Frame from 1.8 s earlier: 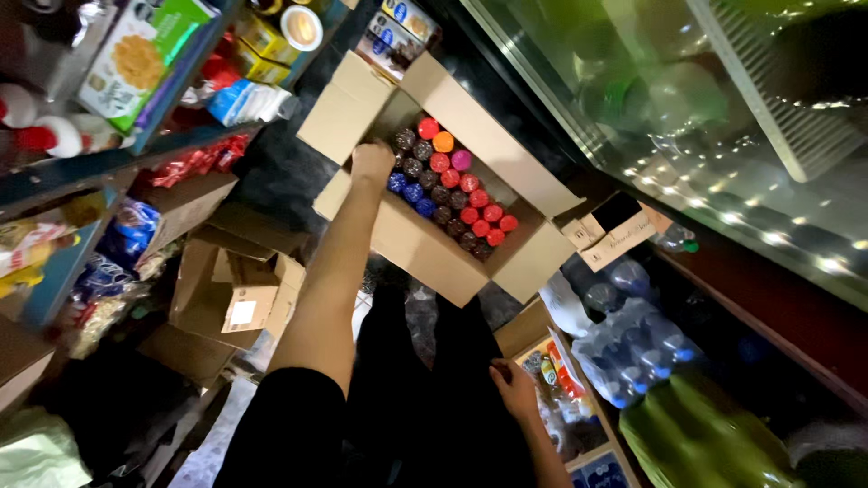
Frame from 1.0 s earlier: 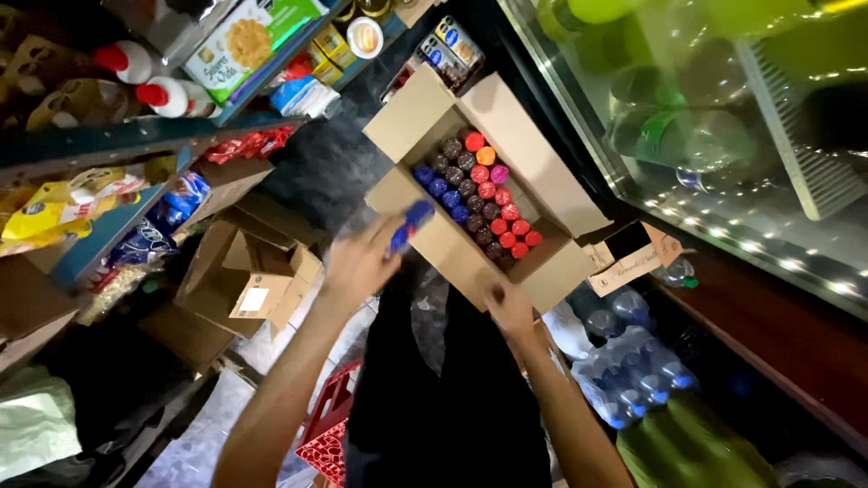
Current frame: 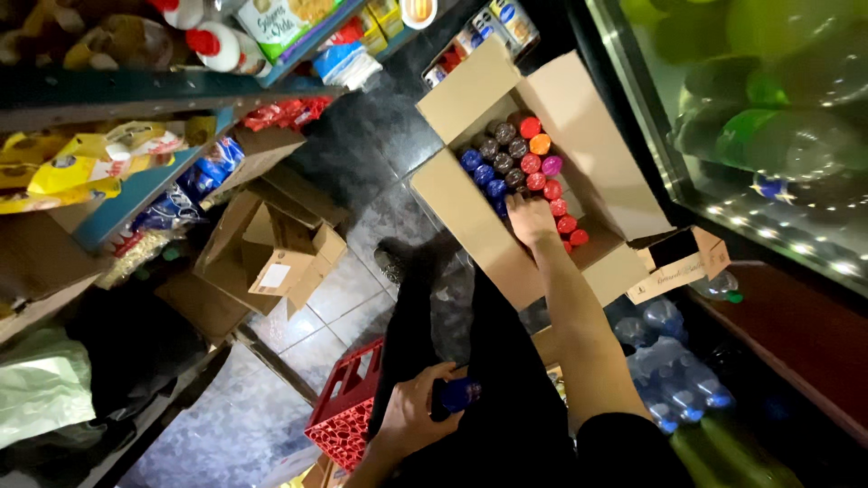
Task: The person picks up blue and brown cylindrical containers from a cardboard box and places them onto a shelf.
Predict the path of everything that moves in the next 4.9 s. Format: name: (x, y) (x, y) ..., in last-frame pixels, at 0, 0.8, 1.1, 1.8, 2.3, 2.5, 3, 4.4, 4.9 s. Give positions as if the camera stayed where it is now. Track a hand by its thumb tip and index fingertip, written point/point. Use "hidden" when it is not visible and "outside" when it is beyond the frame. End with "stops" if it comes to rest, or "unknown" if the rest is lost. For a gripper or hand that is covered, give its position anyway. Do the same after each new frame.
blue cylindrical pack: (454, 396) (522, 432) (502, 353) (464, 384) (449, 345) (425, 300) (397, 260) (467, 82) hidden
blue cylindrical pack: (503, 206) (680, 410) (595, 342) hidden hidden hidden hidden hidden hidden
left hand: (460, 411)/(454, 366) (521, 426)/(533, 347) (481, 322)/(521, 304) (403, 356)/(484, 329) (385, 299)/(473, 282) (368, 246)/(449, 233) (343, 199)/(427, 189) (394, 157)/(391, 109) unknown
right hand: (517, 207)/(512, 202) (671, 358)/(656, 305) (605, 263)/(555, 270) outside/(718, 340) (654, 330)/(688, 80) unknown

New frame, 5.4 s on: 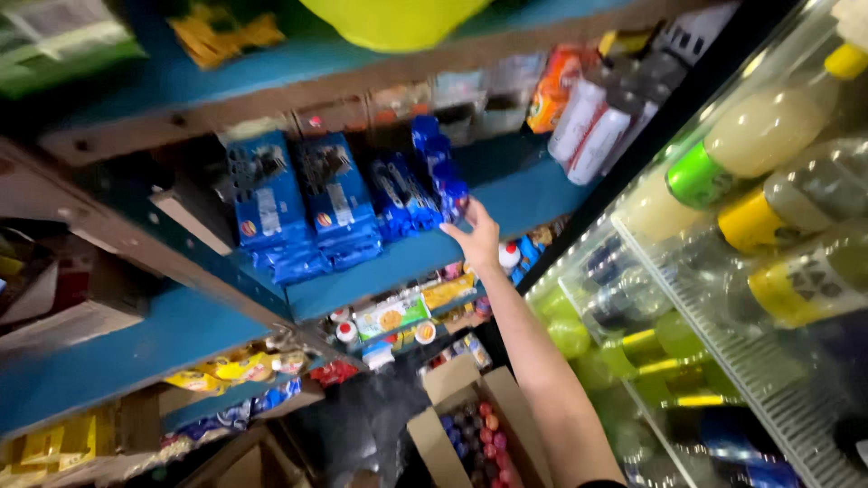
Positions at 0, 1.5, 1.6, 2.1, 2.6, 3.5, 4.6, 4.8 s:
blue cylindrical pack: hidden hidden hidden hidden (439, 463) outside (420, 473) (409, 469)
blue cylindrical pack: (461, 449) (461, 449) (461, 449) (461, 449) (461, 449) (467, 454) (472, 330) (461, 261)
left hand: (392, 462)/(390, 486) (439, 409)/(439, 412) (438, 408)/(439, 413) (443, 409)/(443, 411) (444, 443)/(452, 433) (439, 480)/(447, 481) (428, 436)/(448, 424) (412, 431)/(434, 419)
right hand: (440, 224)/(465, 198) outside outside outside (461, 475)/(468, 457) (466, 467)/(472, 444) (468, 345)/(480, 302) (454, 276)/(469, 241)

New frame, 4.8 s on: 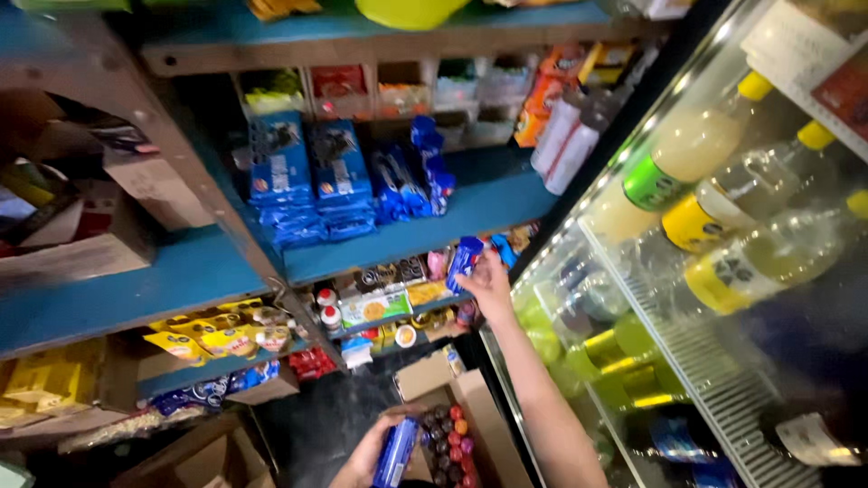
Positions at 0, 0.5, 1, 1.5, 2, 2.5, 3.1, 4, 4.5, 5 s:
blue cylindrical pack: (396, 453) (386, 442) (385, 444) (385, 414) (425, 385) (450, 393) (442, 373) (460, 167) (447, 161) hidden
blue cylindrical pack: (462, 264) (449, 214) (450, 210) stops
left hand: (402, 417)/(423, 410) (383, 414)/(405, 409) (387, 417)/(408, 410) (387, 382)/(403, 365) (415, 358)/(428, 345) (453, 385)/(451, 358) (448, 366)/(440, 337) unknown
right hand: (455, 278)/(470, 249) (442, 228)/(466, 201) (444, 222)/(462, 203) (449, 294)/(456, 283) (431, 403)/(429, 394) (447, 416)/(452, 404) (437, 396)/(446, 364) (452, 180)/(467, 163) (438, 169)/(446, 157) (473, 211)/(483, 190)

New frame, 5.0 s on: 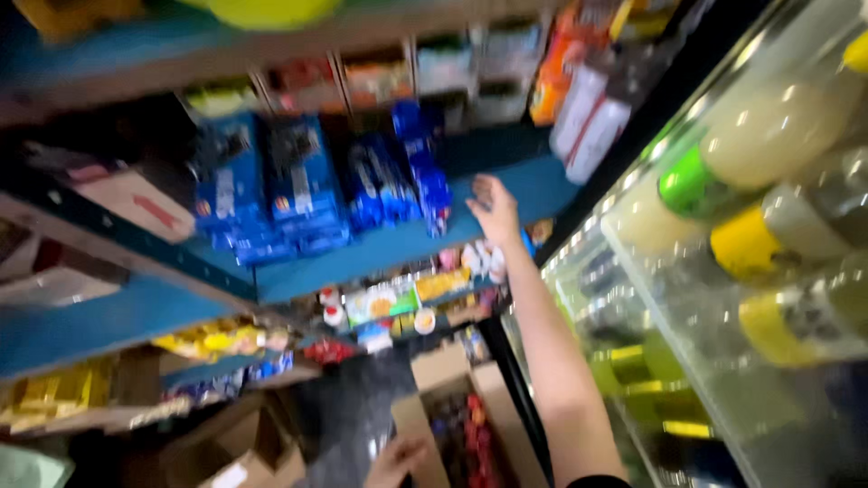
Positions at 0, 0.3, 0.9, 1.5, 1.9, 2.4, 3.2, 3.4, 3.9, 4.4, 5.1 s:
blue cylindrical pack: hidden hidden (444, 417) (446, 421) (447, 424) (424, 452) (415, 474) (411, 467) stops
brown cylindrical pack: hidden hidden outside outside outside outside (464, 462) (460, 468) (423, 482) (425, 484) (426, 477)
brown cylindrical pack: hidden hidden outside outside outside outside outside outside outside (457, 480) (467, 484)
left hand: (425, 468)/(425, 455) (440, 460)/(434, 448) (441, 430)/(437, 419) (433, 418)/(430, 410) (442, 440)/(438, 415) (426, 442)/(429, 437) (429, 467)/(432, 464) (423, 452)/(434, 456) (418, 445)/(434, 446) (416, 450)/(435, 459) (414, 442)/(433, 449)
right hand: (466, 202)/(478, 177) (496, 329)/(507, 307) outside outside outside outside/(470, 485) (458, 455)/(470, 474) (462, 467)/outside outside outside/(465, 471) outside/(470, 469)

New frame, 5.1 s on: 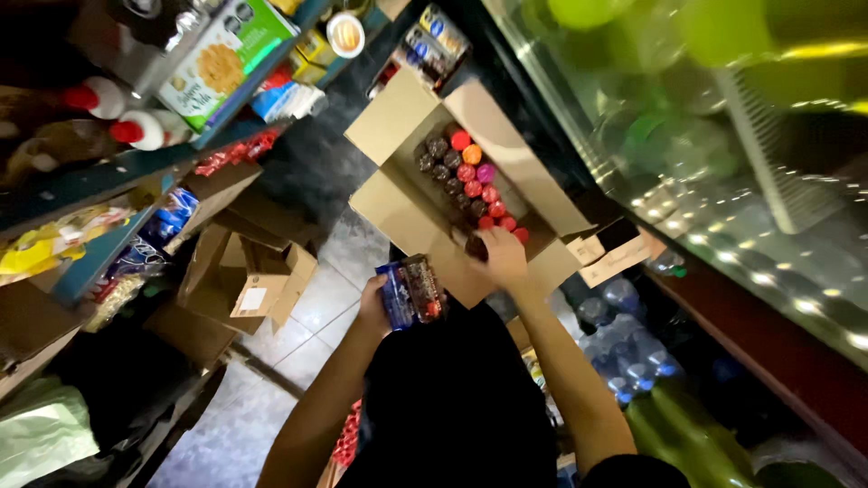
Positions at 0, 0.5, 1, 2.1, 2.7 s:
blue cylindrical pack: (395, 296) (389, 327) (398, 358) (338, 377) outside
brown cylindrical pack: (423, 289) (418, 320) (431, 361) hidden (408, 333)
brown cylindrical pack: (477, 248) (471, 309) (469, 360) hidden hidden
left hand: (390, 270)/(420, 259) (373, 299)/(414, 279) (363, 329)/(397, 320) (282, 306)/(355, 272) (252, 309)/(369, 276)
right hand: (468, 259)/(476, 233) (483, 292)/(477, 257) (446, 334)/(463, 288) (356, 440)/(217, 425) outside

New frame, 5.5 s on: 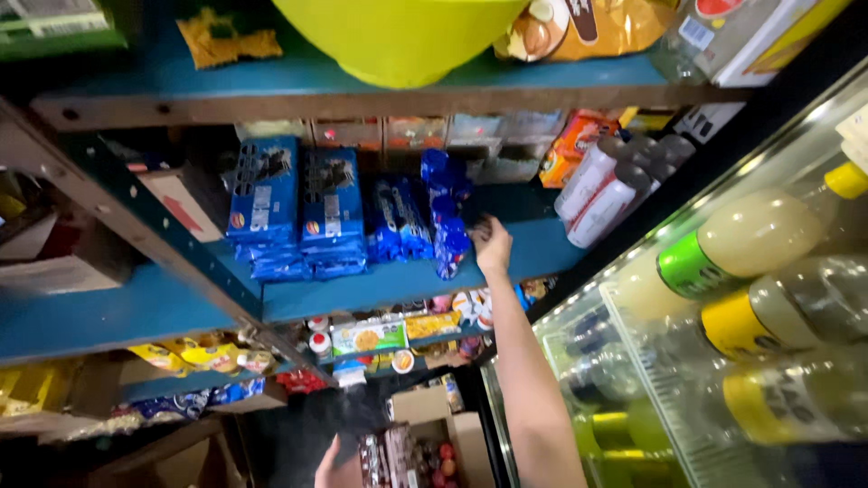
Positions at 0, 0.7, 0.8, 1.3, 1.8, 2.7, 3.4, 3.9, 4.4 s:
brown cylindrical pack: (373, 461) (394, 473) (399, 480) outside outside outside hidden hidden (372, 465)
brown cylindrical pack: (400, 455) (421, 463) (429, 471) (475, 480) (465, 483) (466, 410) (484, 223) (472, 220) (471, 210)
left hand: (338, 455)/(356, 431) (397, 453)/(406, 443) (406, 462)/(413, 453) (403, 479)/(426, 459) (383, 481)/(406, 448) (379, 471)/(399, 441) unknown
right hand: (473, 231)/(479, 215) (426, 476)/(436, 445) outside/(438, 458) outside/(493, 458) (487, 463)/(469, 460) (464, 416)/(463, 393) (476, 235)/(488, 214) (459, 230)/(477, 206) (475, 241)/(488, 217)

